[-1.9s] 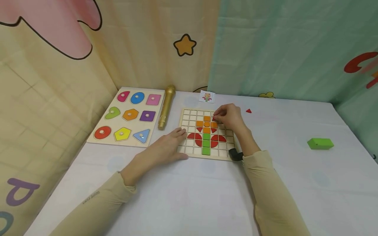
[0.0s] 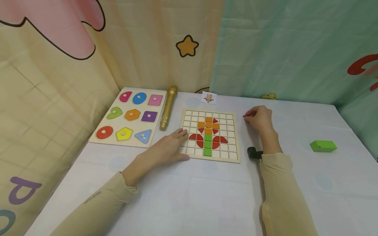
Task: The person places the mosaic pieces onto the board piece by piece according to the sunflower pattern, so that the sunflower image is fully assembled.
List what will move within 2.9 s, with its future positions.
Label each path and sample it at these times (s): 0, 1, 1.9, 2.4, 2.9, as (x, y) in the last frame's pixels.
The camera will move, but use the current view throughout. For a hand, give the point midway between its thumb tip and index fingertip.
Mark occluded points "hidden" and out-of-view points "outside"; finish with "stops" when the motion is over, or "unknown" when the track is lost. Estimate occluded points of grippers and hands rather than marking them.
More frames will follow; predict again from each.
small red triangle mosaic piece: (245, 116) (210, 116) (202, 119) stops
right hand: (246, 117) (209, 114) (201, 117) (201, 117) (211, 118)

